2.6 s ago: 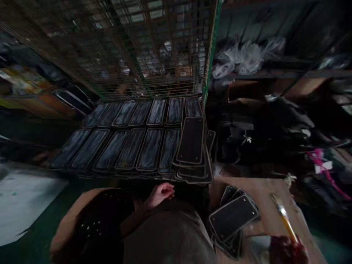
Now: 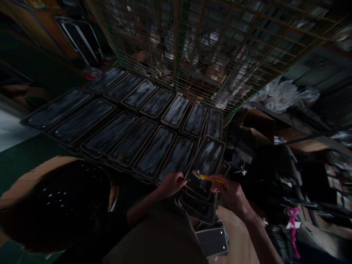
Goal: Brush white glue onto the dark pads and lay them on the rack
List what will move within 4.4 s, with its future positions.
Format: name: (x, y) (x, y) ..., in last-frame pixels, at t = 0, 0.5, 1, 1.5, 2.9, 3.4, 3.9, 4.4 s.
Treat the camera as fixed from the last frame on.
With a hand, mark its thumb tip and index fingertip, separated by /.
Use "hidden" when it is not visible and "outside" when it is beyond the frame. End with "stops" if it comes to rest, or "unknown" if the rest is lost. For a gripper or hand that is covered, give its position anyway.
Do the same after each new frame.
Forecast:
yellow-handled glue brush: (207, 177) (219, 149) (212, 163) (232, 145) (214, 171) (213, 186) (242, 155) (229, 148)
right hand: (215, 182)/(209, 178) (227, 151)/(223, 149) (220, 166)/(215, 163) (237, 148)/(233, 145) (224, 172)/(219, 170) (222, 188)/(216, 185) (250, 161)/(246, 157) (237, 151)/(232, 148)

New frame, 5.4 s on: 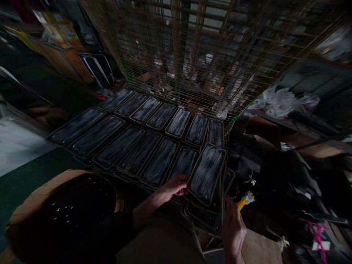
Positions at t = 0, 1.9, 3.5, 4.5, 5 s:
yellow-handled glue brush: (241, 204) hidden (228, 190) (225, 166) (231, 161)
dark rectangular pad: (207, 173) (181, 158) (116, 143) stops
dark rectangular pad: hidden (195, 171) (195, 171) (208, 174) (211, 181)
left hand: (190, 186)/(191, 183) (154, 160)/(161, 154) (88, 167)/(88, 172) (194, 190)/(191, 188) (192, 187)/(192, 184)

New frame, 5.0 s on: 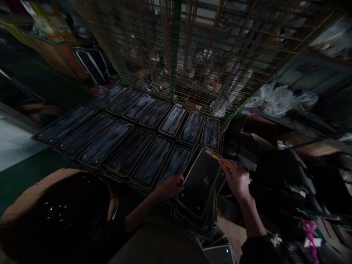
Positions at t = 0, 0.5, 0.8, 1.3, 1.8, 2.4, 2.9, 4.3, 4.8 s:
yellow-handled glue brush: (222, 161) (212, 188) (204, 206) (227, 165) (212, 213) (208, 178) (223, 164) (219, 175) (211, 218)
left hand: (182, 188)/(183, 185) (182, 188)/(182, 187) (182, 188)/(185, 183) (183, 188)/(186, 173) (185, 189)/(185, 175) stops
right hand: (221, 164)/(220, 160) (213, 193)/(211, 189) (215, 205)/(211, 207) (233, 169)/(232, 167) (220, 214)/(217, 218) (218, 180)/(216, 181) (229, 169)/(228, 169) (225, 179)/(224, 178) (224, 220)/(221, 220)

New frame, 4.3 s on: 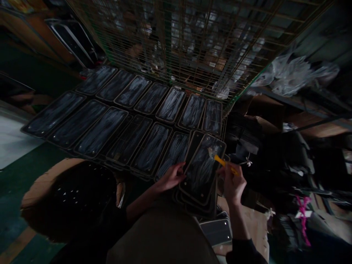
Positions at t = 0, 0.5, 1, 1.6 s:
yellow-handled glue brush: (221, 161) (212, 203) (219, 201) (223, 175)
right hand: (228, 165)/(226, 164) (225, 206)/(222, 204) (231, 207)/(228, 205) (232, 176)/(229, 177)

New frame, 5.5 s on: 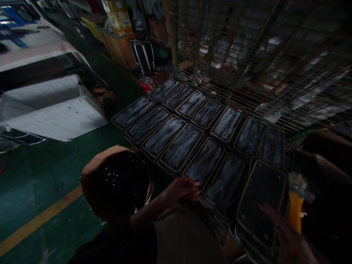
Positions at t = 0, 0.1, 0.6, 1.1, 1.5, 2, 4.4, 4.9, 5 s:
yellow-handled glue brush: hidden (266, 187) (205, 148) (204, 142) (202, 141) (329, 259) outside outside outside
left hand: (196, 192)/(198, 186) (185, 189)/(188, 181) (171, 172)/(169, 179) (176, 166)/(174, 175) (176, 166)/(176, 176) (187, 209)/(186, 203) outside (254, 256)/(238, 245) (249, 242)/(235, 234)

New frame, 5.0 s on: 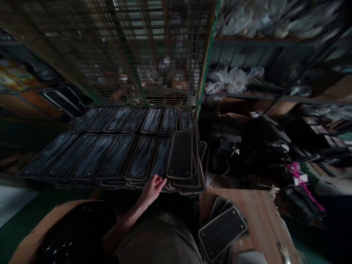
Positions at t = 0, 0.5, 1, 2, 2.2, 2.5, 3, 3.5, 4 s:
yellow-handled glue brush: (230, 226) (195, 151) (185, 132) (182, 127) (177, 143) (170, 163) (177, 128) (173, 149) (183, 129)
left hand: (167, 180)/(162, 183) (167, 170)/(165, 171) stops

